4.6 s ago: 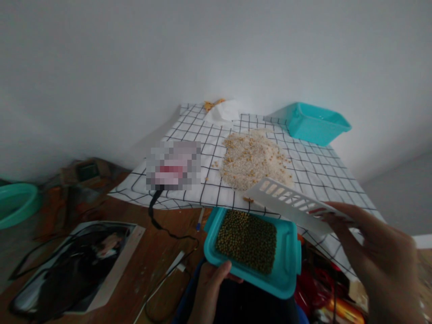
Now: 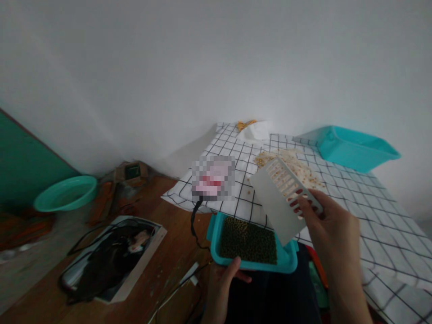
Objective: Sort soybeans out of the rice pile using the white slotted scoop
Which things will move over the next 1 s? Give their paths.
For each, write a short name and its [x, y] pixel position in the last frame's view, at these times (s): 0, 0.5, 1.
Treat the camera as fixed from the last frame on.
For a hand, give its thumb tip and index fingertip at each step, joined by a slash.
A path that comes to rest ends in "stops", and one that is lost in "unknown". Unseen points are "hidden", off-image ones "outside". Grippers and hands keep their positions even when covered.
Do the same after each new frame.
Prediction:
white slotted scoop: [282, 200] [280, 200] [274, 202]
left hand: [243, 255]/[242, 261] [241, 254]/[241, 263] [236, 247]/[235, 251]
right hand: [300, 198]/[296, 196] [299, 198]/[295, 196] [296, 204]/[286, 203]

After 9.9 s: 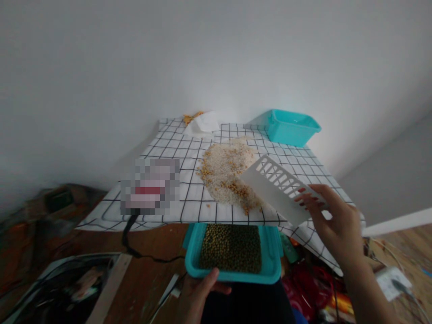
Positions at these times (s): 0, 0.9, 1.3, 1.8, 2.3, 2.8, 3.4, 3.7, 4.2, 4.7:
white slotted scoop: [280, 189] [272, 189] [272, 190] [270, 189] [265, 181] [259, 182] [261, 192] [263, 193] [261, 192] [262, 200]
right hand: [303, 198]/[298, 195] [298, 195]/[293, 192] [300, 195]/[294, 192] [296, 195]/[291, 191] [289, 184]/[283, 182] [286, 185]/[279, 184] [293, 192]/[285, 192] [294, 192]/[286, 192] [294, 191]/[288, 192] [295, 197]/[289, 198]

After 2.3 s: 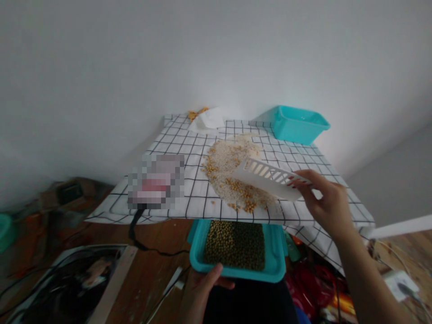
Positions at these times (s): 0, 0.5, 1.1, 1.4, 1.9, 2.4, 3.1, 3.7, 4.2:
white slotted scoop: [271, 178] [264, 180] [267, 190] [268, 191] [267, 190] [268, 198] [264, 193] [267, 184] [272, 185]
left hand: [229, 259]/[221, 271] [227, 259]/[223, 269] [228, 260]/[221, 265] [228, 259]/[220, 265] [228, 258]/[221, 266] [227, 259]/[220, 264] stops
right hand: [297, 182]/[290, 180] [293, 183]/[286, 182] [300, 190]/[292, 190] [301, 190]/[293, 190] [302, 190]/[295, 190] [303, 196]/[296, 197] [296, 192]/[289, 193] [297, 187]/[292, 187] [303, 187]/[298, 187]

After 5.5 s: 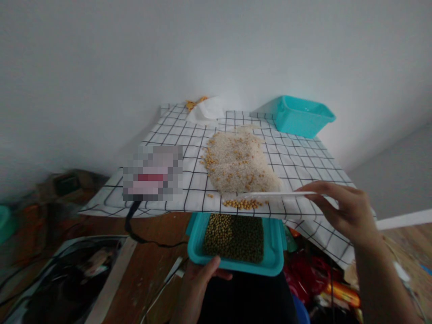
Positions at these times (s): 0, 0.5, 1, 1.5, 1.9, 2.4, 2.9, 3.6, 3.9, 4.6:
white slotted scoop: [269, 195] [274, 201] [274, 202] [302, 205] [307, 203] [299, 200] [267, 203] [252, 198] [239, 203] [247, 191]
shallow teal tray of beans: [235, 241] [235, 241] [236, 242] [248, 240] [249, 239] [250, 240] [239, 242] [224, 242] stops
left hand: [224, 254]/[219, 253] [225, 254]/[220, 255] [225, 254]/[221, 253] [243, 253]/[238, 247] [244, 254]/[242, 258] [243, 254]/[240, 254] [228, 256]/[224, 260] [216, 258]/[214, 262] [210, 250]/[212, 259] [215, 252]/[211, 262]
right hand: [307, 195]/[300, 196] [315, 202]/[306, 203] [316, 203]/[306, 205] [338, 212]/[330, 208] [344, 213]/[336, 210] [336, 213]/[329, 210] [308, 211]/[296, 211] [290, 209]/[278, 207] [279, 210]/[267, 208] [284, 197]/[269, 196]

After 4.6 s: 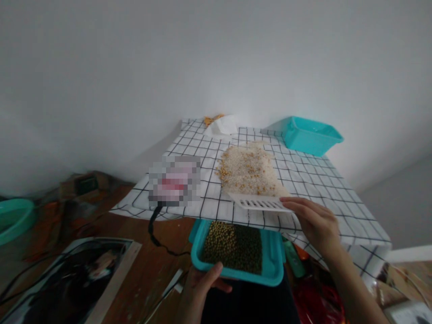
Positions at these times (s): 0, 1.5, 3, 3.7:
white slotted scoop: [260, 202] [233, 178] hidden [317, 231]
shallow teal tray of beans: [236, 251] [238, 248] [270, 259] [249, 260]
left hand: [229, 259]/[223, 269] [229, 256]/[221, 248] [266, 268]/[257, 259] [233, 268]/[227, 270]
right hand: [295, 211]/[281, 209] [261, 177]/[247, 177] unknown

